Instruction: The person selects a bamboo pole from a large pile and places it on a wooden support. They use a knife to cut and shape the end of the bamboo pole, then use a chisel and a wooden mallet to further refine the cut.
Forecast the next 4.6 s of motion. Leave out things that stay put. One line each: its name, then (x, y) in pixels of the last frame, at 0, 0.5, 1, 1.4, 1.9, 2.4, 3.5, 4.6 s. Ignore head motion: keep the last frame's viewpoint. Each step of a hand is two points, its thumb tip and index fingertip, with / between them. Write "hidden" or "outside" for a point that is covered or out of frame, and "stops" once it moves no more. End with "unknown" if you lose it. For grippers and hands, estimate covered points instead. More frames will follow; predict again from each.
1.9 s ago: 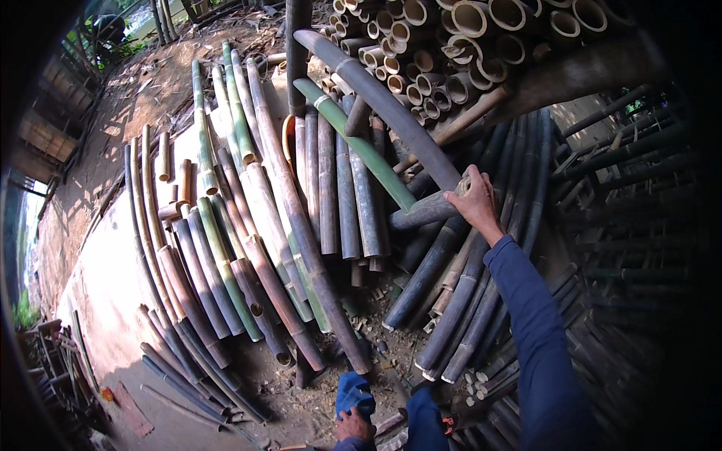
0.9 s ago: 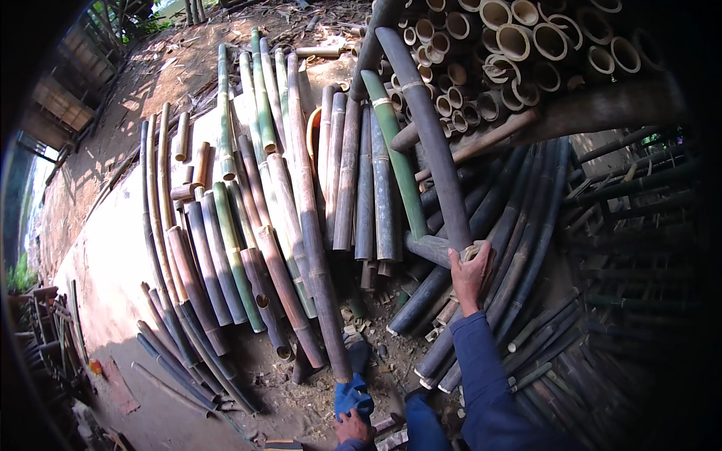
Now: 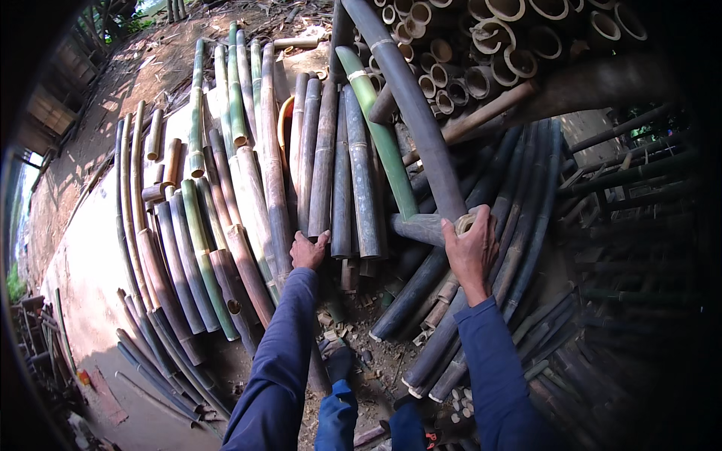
bamboo frame with a green crossbar: (393, 122) (396, 123) (387, 114) (380, 92) (379, 87) (386, 83) (385, 101) (385, 101)
short grey-brown bamboo pole: (324, 158) (326, 159) (328, 199) stops
left hand: (329, 237)/(300, 234) (333, 229)/(314, 239) (331, 312)/(302, 295) (351, 436)/(339, 421) (360, 437)/(345, 423) (358, 438)/(343, 423) outside/(313, 434) (282, 417)/(279, 414)
right hand: (447, 222)/(474, 214) (451, 225)/(477, 216) (452, 191)/(473, 181) (439, 112)/(457, 97) (437, 92)/(452, 84) (467, 95)/(476, 89) outside (326, 442)/(328, 444)

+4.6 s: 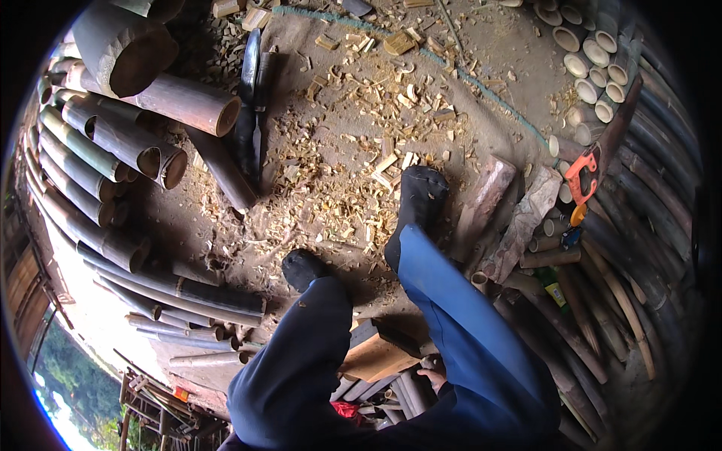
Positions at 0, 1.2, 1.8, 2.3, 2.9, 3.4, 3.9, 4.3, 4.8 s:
dark bamboo tube with cut holes: (126, 141) (126, 141) (126, 141) (126, 141) (126, 141) (126, 141) (126, 141) (118, 128) (221, 229)
left hand: (335, 265)/(330, 263) (320, 235)/(310, 231) (313, 224)/(301, 219) (213, 348)/(222, 343) (346, 404)/(325, 406) (192, 413)/(205, 404) (204, 216)/(207, 212) (142, 121)/(150, 130) (295, 214)/(301, 198)
right hand: (425, 267)/(430, 269) (407, 207)/(410, 208) (427, 228)/(429, 234) (533, 345)/(524, 349) (483, 387)/(491, 382) (449, 395)/(460, 387) (502, 211)/(515, 201) (468, 199)/(502, 178) (438, 213)/(452, 154)

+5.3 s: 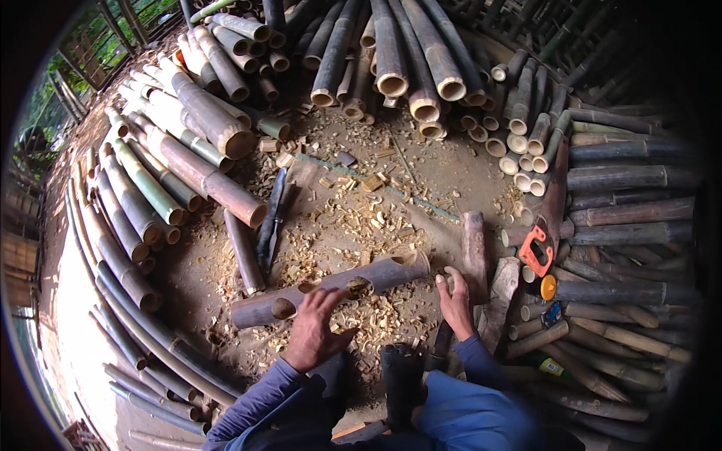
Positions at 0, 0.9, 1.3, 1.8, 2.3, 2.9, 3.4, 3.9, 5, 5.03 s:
dark bamboo tube with cut holes: (333, 290) (347, 318) (346, 316) (336, 318) (348, 308) (345, 311) (345, 310) (343, 314) (345, 320) (346, 320)
reddish-brown bamboo pole: (205, 177) (205, 177) (199, 176) (148, 213) (352, 232) (360, 280) (345, 277) (347, 279) (358, 283) (358, 283)
left hand: (358, 333)/(352, 294) (330, 322)/(315, 290) (234, 177)/(214, 196) (213, 251)/(201, 236) (263, 331)/(259, 285) (262, 307)/(268, 275) (217, 305)/(221, 301) (222, 296)/(234, 304) (255, 343)/(230, 325) (256, 344)/(230, 326)
right hand: (441, 282)/(454, 268) (442, 308)/(454, 285) (436, 294)/(444, 274) (435, 292)/(441, 284) (428, 290)/(438, 285) (427, 297)/(435, 290) (430, 293)/(432, 288) (434, 292)/(434, 292) (443, 306)/(451, 301) (445, 313)/(454, 309)

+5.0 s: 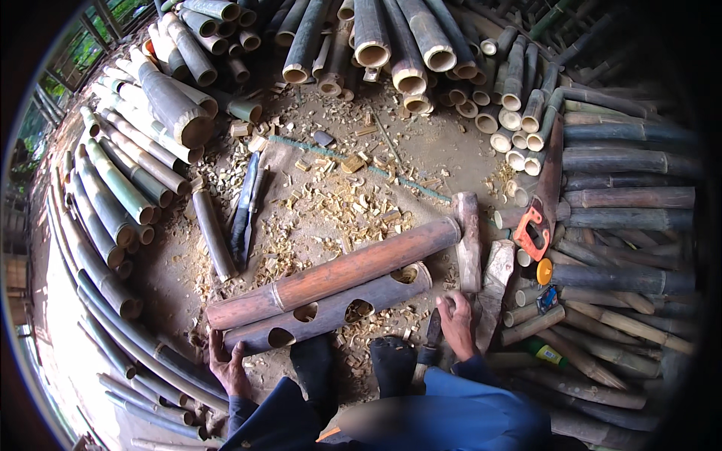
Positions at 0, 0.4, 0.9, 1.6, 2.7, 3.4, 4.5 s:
short knife with hooked blade: (430, 346) (434, 340) (399, 312) (351, 325) (331, 330) (448, 291) (416, 292)
left hand: (241, 344)/(213, 328) (245, 344)/(221, 331) (246, 344)/(223, 335) (301, 340)/(270, 286) (302, 338)/(272, 287) (347, 330)/(324, 265) (350, 316)/(325, 261)
right hand: (436, 301)/(445, 296) (424, 347)/(449, 326) (402, 319)/(399, 314) (358, 333)/(359, 322) (338, 338)/(342, 332) (441, 295)/(443, 291) (413, 299)/(417, 294)

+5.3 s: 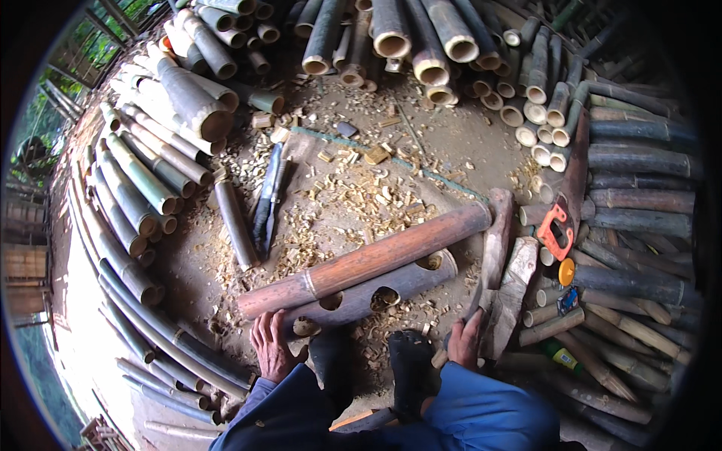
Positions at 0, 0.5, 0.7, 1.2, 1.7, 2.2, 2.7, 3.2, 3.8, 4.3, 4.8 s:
dark bamboo tube with cut holes: (363, 300) (353, 304) (261, 236) (154, 169) (176, 152) stops
reddish-brown bamboo pole: (367, 262) (367, 262) (367, 262) (367, 262) (373, 258) (375, 259) (339, 265) (343, 270) (355, 279) (352, 276) (357, 272)
short knife with hooked blade: (463, 324) (453, 331) (456, 328) (451, 332) (460, 339) stops
pale rough wooden block: (511, 293) (511, 293) (511, 293) (511, 293) (510, 298) (510, 279) (394, 237) stops
long knife with black handle: hidden hidden hidden hidden hidden hidden (497, 307) (489, 327) (390, 248) (405, 241) (500, 156)
left hand: (307, 346)/(281, 310) (291, 364)/(272, 338) (285, 358)/(257, 340) (192, 183)/(199, 191) (348, 295)/(331, 255) (331, 319)/(312, 284) (315, 328)/(293, 297) (315, 333)/(297, 302) (339, 326)/(315, 312) (342, 324)/(318, 310) (344, 321)/(322, 310)
right hand: (459, 319)/(473, 310) (457, 319)/(476, 299) (458, 316)/(478, 297) (451, 318)/(476, 300) (489, 324)/(522, 316) (485, 323)/(515, 304) (460, 284)/(476, 269) (481, 354)/(478, 356) (426, 260)/(438, 241) (433, 262)/(443, 248) (495, 196)/(498, 197)

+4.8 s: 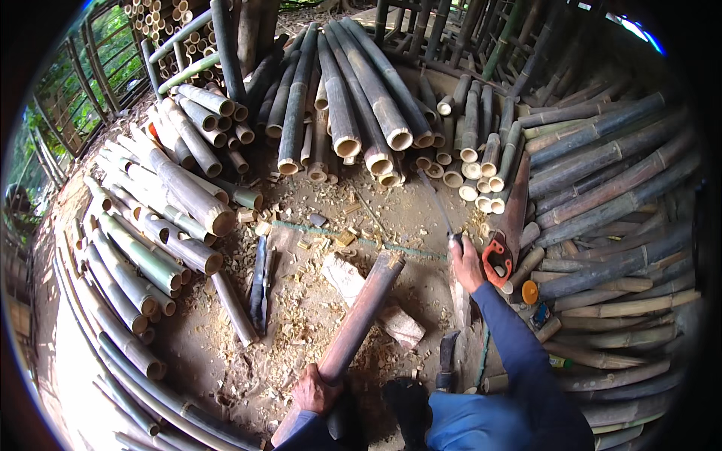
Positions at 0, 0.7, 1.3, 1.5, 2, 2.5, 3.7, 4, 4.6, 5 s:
reddish-brown bamboo pole: (344, 342) (343, 347) (345, 345) (339, 347) (344, 341) (317, 344) (285, 362) stops
pale rough wooden block: (372, 300) (372, 300) (372, 300) (372, 300) (372, 300) (366, 306) (368, 332) stops
long knife with black handle: (442, 216) (372, 313) (407, 269) (400, 272) (416, 277) (415, 289) (413, 302) (378, 320) (380, 315) (372, 317)
left hand: (340, 381)/(319, 376) (340, 380)/(318, 374) (344, 377)/(320, 371) (339, 378)/(315, 372) (339, 383)/(315, 368) (310, 362)/(304, 337) (327, 363)/(318, 335) (323, 361)/(314, 343) stops
right hand: (444, 249)/(449, 250) (405, 310)/(413, 297) (422, 278)/(432, 271) (417, 287)/(424, 277) (419, 298)/(433, 293) (390, 358)/(405, 325) (414, 335)/(416, 329) (399, 353)/(405, 333) (402, 345)/(409, 334) (396, 349)/(403, 336)

